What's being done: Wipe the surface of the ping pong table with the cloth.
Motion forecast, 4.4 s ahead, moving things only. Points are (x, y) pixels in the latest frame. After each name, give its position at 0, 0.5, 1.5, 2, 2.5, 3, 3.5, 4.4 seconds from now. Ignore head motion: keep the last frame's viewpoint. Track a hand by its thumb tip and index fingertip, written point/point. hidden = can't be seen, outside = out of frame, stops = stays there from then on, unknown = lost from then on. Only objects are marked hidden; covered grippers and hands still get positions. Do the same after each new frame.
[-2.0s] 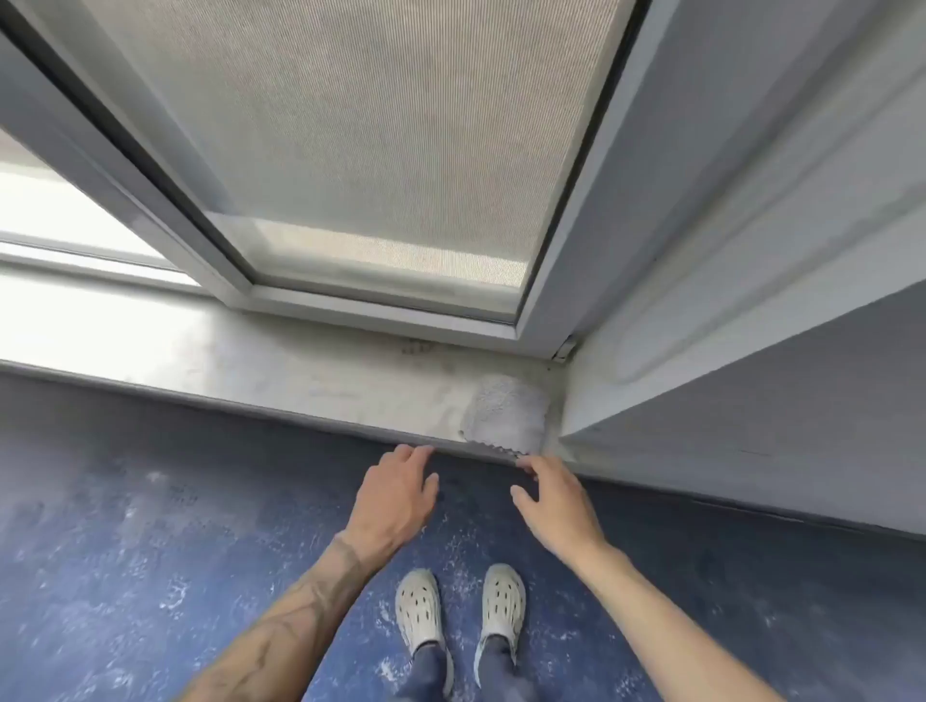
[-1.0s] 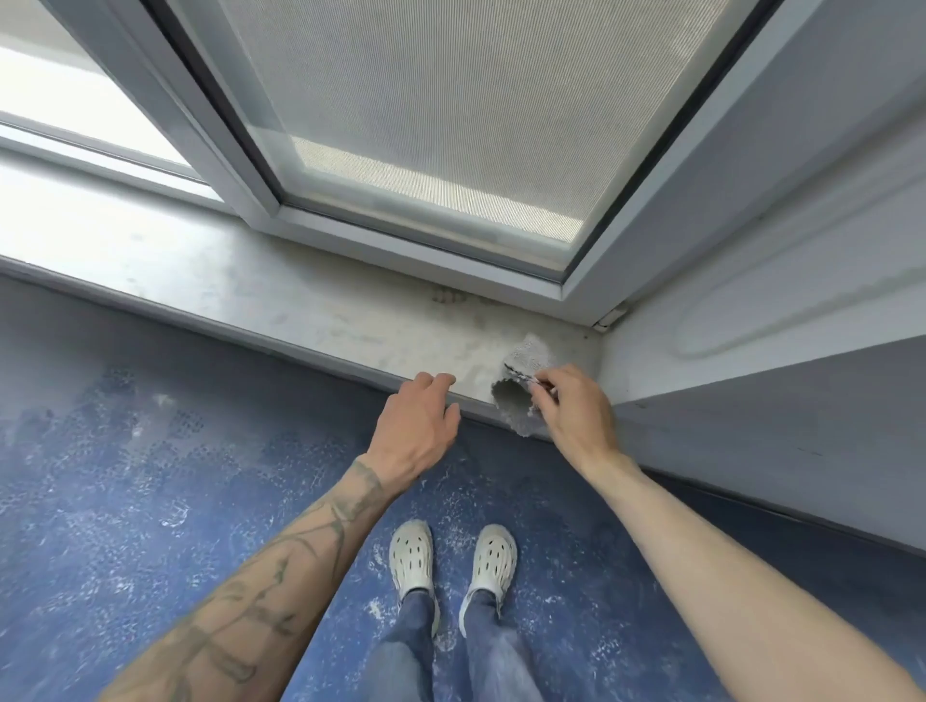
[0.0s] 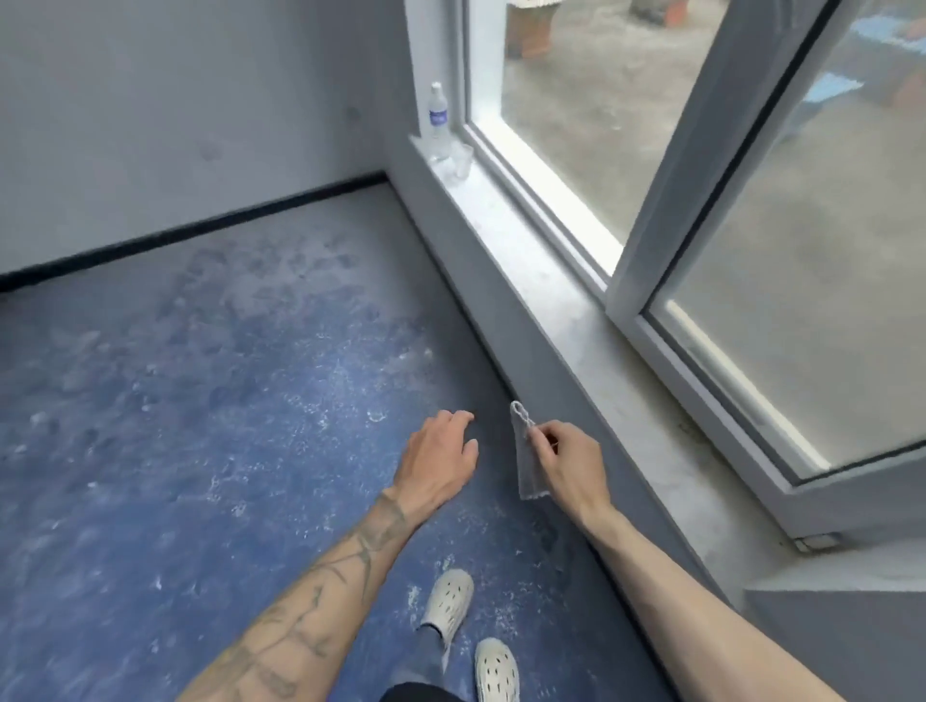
light gray cloth with scalloped edges: (528, 456) (161, 654) outside outside outside outside outside outside
left hand: (470, 438)/(466, 414) outside/(51, 671) outside outside outside outside outside outside
right hand: (534, 431)/(531, 450) (140, 601)/(186, 642) outside outside outside outside outside outside

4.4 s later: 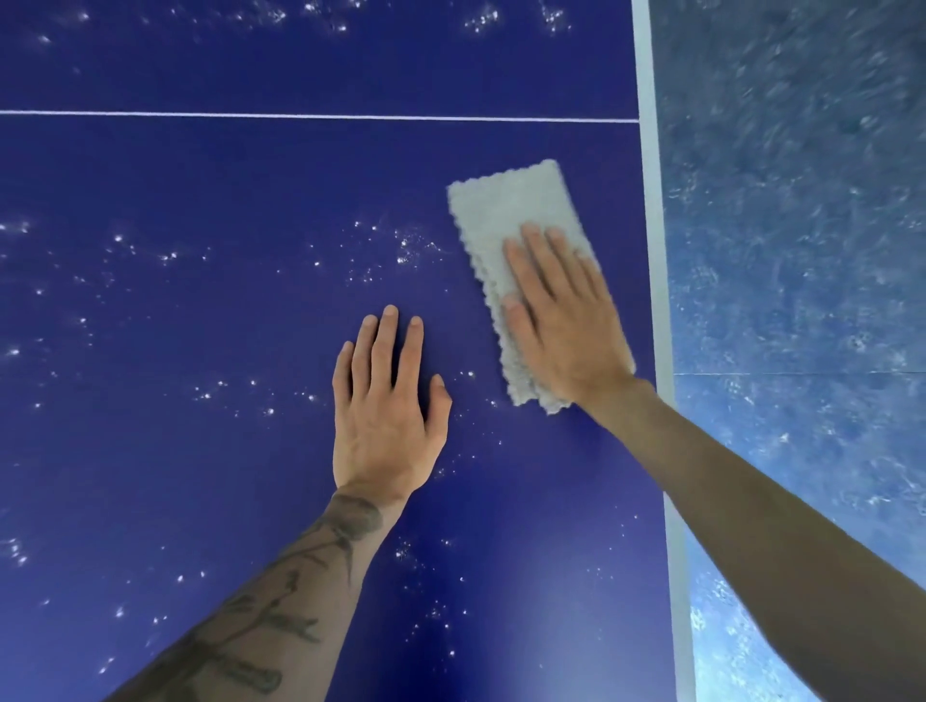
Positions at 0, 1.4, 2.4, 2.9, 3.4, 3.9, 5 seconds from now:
light gray cloth with scalloped edges: (538, 285) (588, 286) (549, 363) (503, 399) (493, 434) (524, 501) (615, 524)
left hand: (426, 372)/(402, 317) (424, 376)/(404, 320) (395, 480)/(369, 426) (393, 476)/(368, 421) (391, 476)/(368, 421) (391, 479)/(367, 423) (372, 592)/(361, 533)
right hand: (513, 293)/(518, 236) (562, 284)/(586, 229) (510, 366)/(534, 302) (473, 409)/(488, 345) (467, 449)/(471, 385) (502, 514)/(503, 450) (586, 522)/(611, 460)

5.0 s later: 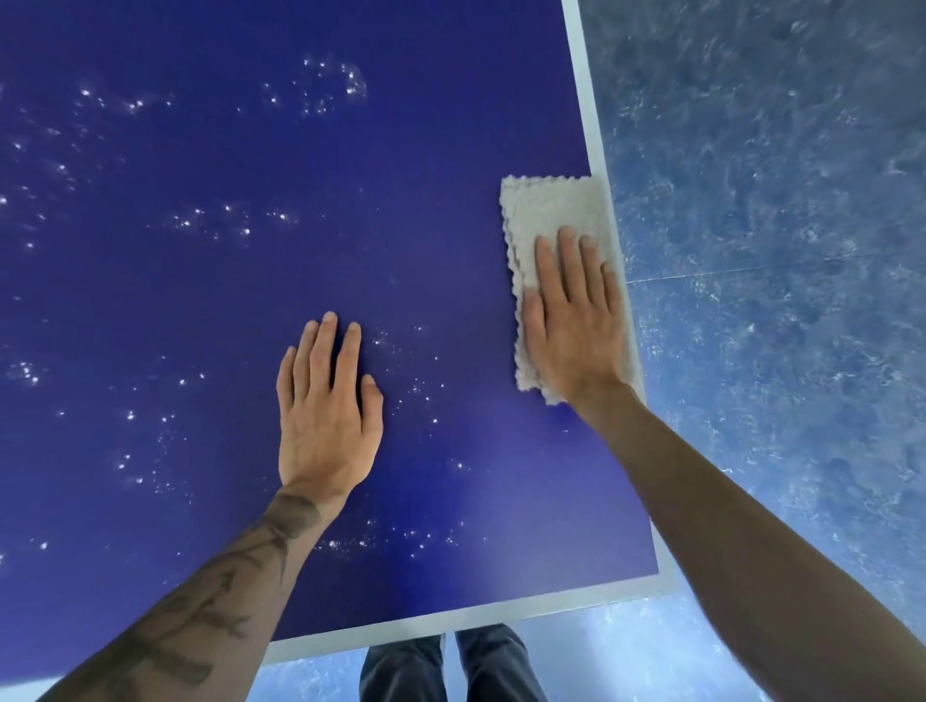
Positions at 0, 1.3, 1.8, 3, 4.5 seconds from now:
light gray cloth with scalloped edges: (564, 288) (577, 375) (578, 381) (510, 493) (421, 485)
left hand: (357, 373)/(341, 324) (357, 374)/(341, 325) (355, 376)/(342, 326) (322, 453)/(303, 398) (181, 426)/(165, 380)
right hand: (539, 287)/(555, 234) (551, 381)/(561, 327) (551, 383)/(573, 331) (482, 505)/(494, 445) (386, 492)/(409, 432)

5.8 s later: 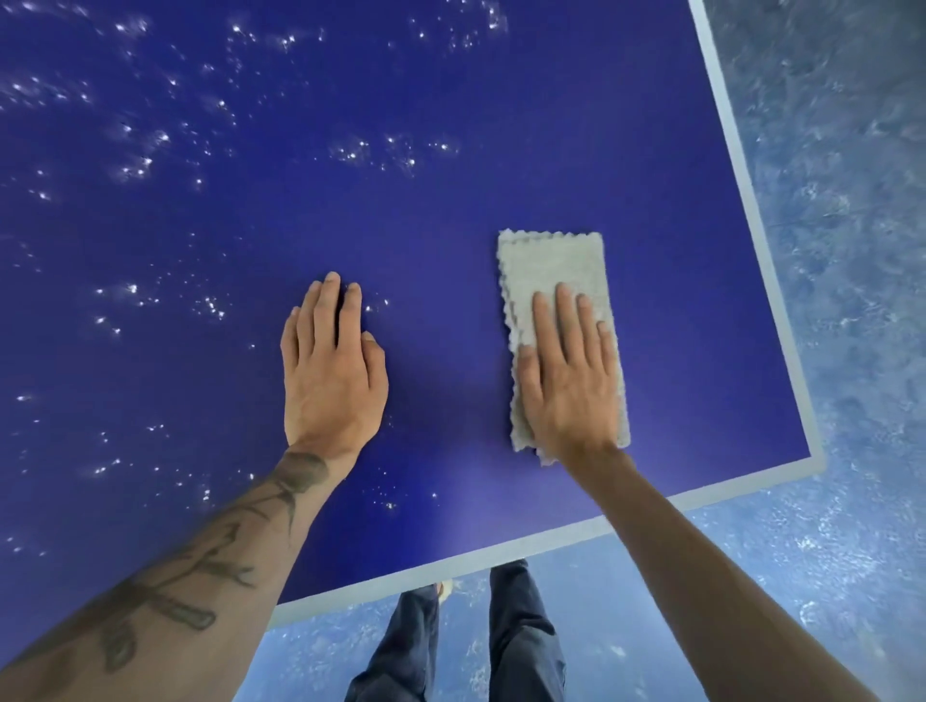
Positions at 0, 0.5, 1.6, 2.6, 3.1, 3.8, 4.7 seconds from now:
light gray cloth with scalloped edges: (561, 343) (579, 285) (466, 158) (415, 129) (419, 68) outside (392, 27)
left hand: (355, 333)/(341, 288) (355, 332)/(341, 287) (333, 221)/(310, 180) (333, 222)/(310, 181) (303, 202)/(273, 164) (302, 202)/(274, 166) (193, 203)/(161, 165)
right hand: (532, 346)/(548, 296) (551, 285)/(577, 237) (434, 161)/(447, 108) (392, 141)/(387, 90) (397, 78)/(390, 30) outside (362, 28)/outside

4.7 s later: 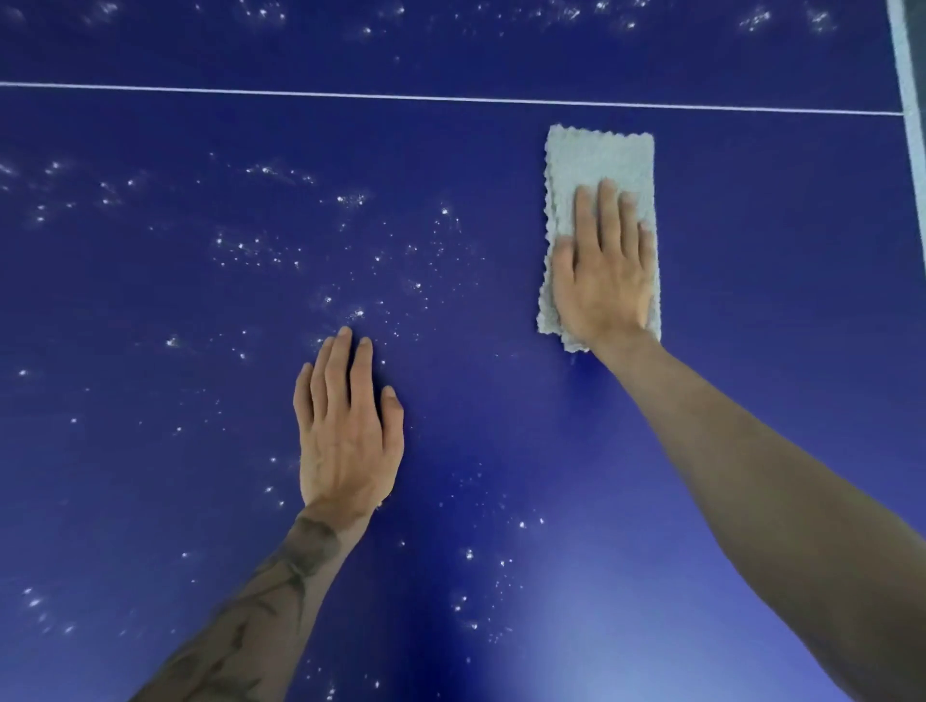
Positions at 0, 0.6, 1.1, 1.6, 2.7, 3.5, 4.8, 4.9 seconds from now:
light gray cloth with scalloped edges: (600, 237) (485, 183) (455, 248) (456, 308) (532, 382) (446, 461) (448, 553) (460, 584)
left hand: (374, 388)/(351, 343) (377, 385)/(354, 341) (376, 386)/(354, 342) (375, 388)/(353, 344) (332, 459)/(310, 412) (330, 458)/(313, 412) (305, 585)/(285, 531) (305, 588)/(286, 531)
right hand: (571, 238)/(594, 187) (450, 181)/(469, 130) (424, 258)/(431, 200) (429, 324)/(430, 268) (502, 389)/(512, 331) (421, 480)/(420, 415) (415, 568)/(424, 500) (432, 603)/(433, 532)

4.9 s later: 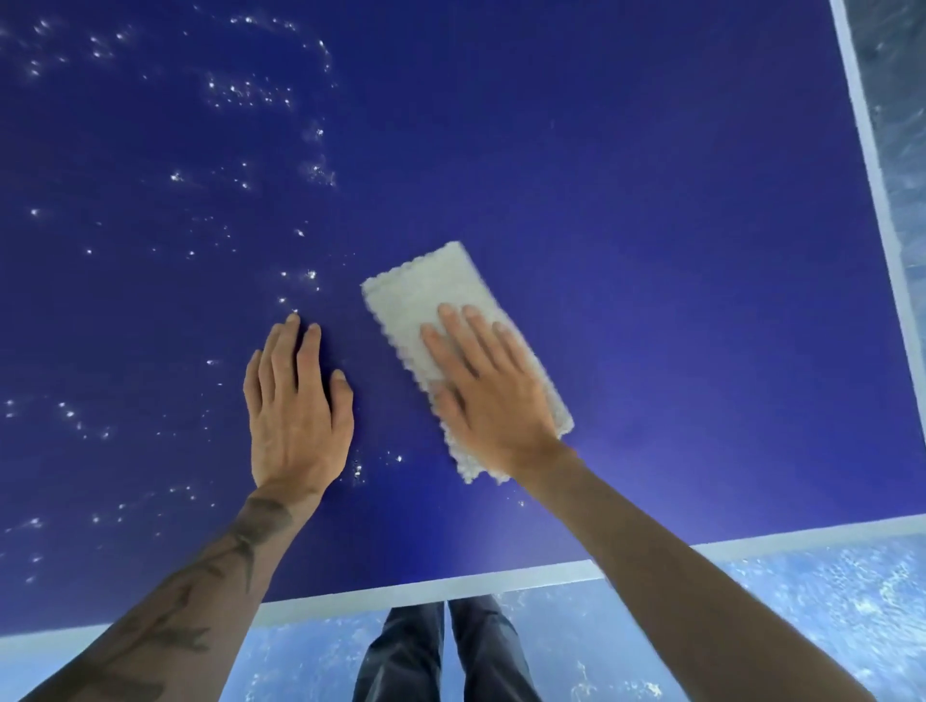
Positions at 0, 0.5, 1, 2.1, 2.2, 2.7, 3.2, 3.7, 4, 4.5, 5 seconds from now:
light gray cloth with scalloped edges: (466, 360) (486, 377) (518, 427) (493, 435) (446, 426) (434, 458) (457, 467) (469, 451) (507, 441) (395, 410) (320, 358)
left hand: (326, 372)/(303, 330) (326, 372)/(304, 330) (323, 374)/(305, 331) (232, 413)/(215, 364) (204, 408)/(187, 359) (189, 407)/(175, 358) (191, 409)/(177, 360) (193, 408)/(176, 357) (190, 408)/(174, 358) (157, 376)/(148, 327) (131, 349)/(123, 302)
right hand: (442, 376)/(437, 320) (462, 393)/(456, 337) (492, 445)/(490, 385) (463, 432)/(490, 379) (408, 426)/(439, 373) (400, 459)/(426, 402) (429, 472)/(449, 413) (438, 459)/(457, 400) (477, 438)/(506, 385) (364, 408)/(400, 358) (285, 354)/(328, 307)

